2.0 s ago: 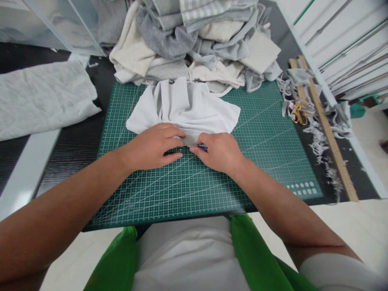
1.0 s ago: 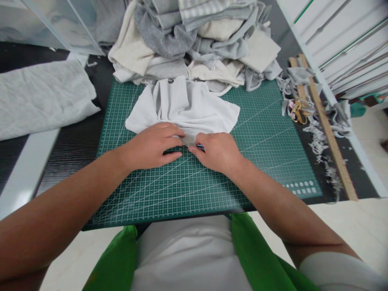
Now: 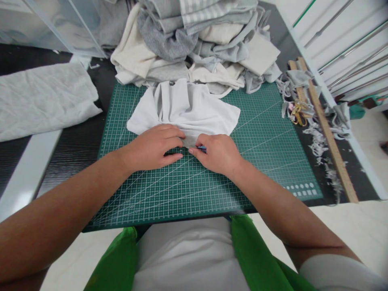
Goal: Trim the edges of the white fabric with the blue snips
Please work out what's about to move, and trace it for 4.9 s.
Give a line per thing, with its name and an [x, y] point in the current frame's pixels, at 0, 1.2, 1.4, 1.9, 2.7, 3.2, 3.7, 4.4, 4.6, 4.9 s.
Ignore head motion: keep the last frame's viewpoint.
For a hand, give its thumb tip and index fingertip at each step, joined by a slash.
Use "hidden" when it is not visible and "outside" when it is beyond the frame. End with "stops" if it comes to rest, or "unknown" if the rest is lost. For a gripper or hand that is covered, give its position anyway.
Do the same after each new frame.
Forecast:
blue thread snips: [200, 148] [198, 147] [198, 147] [200, 147] [212, 135] [217, 133] [216, 139] [219, 136] [211, 143] [210, 144]
left hand: [182, 155]/[182, 149] [182, 155]/[181, 149] [182, 154]/[182, 149] [181, 155]/[178, 147] [184, 159]/[186, 150] [183, 155]/[187, 145] [183, 156]/[187, 146] [183, 156]/[190, 148] stops
right hand: [191, 147]/[198, 146] [191, 148]/[197, 146] [191, 147]/[198, 146] [192, 148]/[198, 146] [203, 136]/[209, 133] [206, 133]/[213, 132] [205, 139]/[211, 137] [208, 138]/[210, 134] [202, 145]/[204, 142] [202, 146]/[206, 144]

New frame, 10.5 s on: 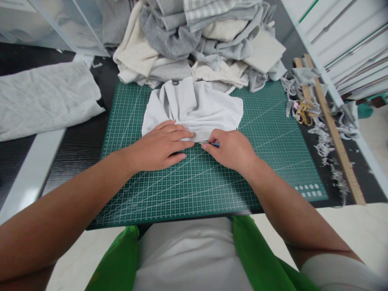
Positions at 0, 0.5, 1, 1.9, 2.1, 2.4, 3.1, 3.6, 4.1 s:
blue thread snips: [212, 144] [212, 144] [212, 143] [208, 145] [208, 144] [207, 145] [207, 145] stops
right hand: [204, 144]/[210, 144] [204, 143]/[210, 144] [202, 142]/[209, 143] [200, 144]/[207, 144] [200, 144]/[207, 144] [199, 144]/[206, 145] [197, 145]/[204, 145] stops

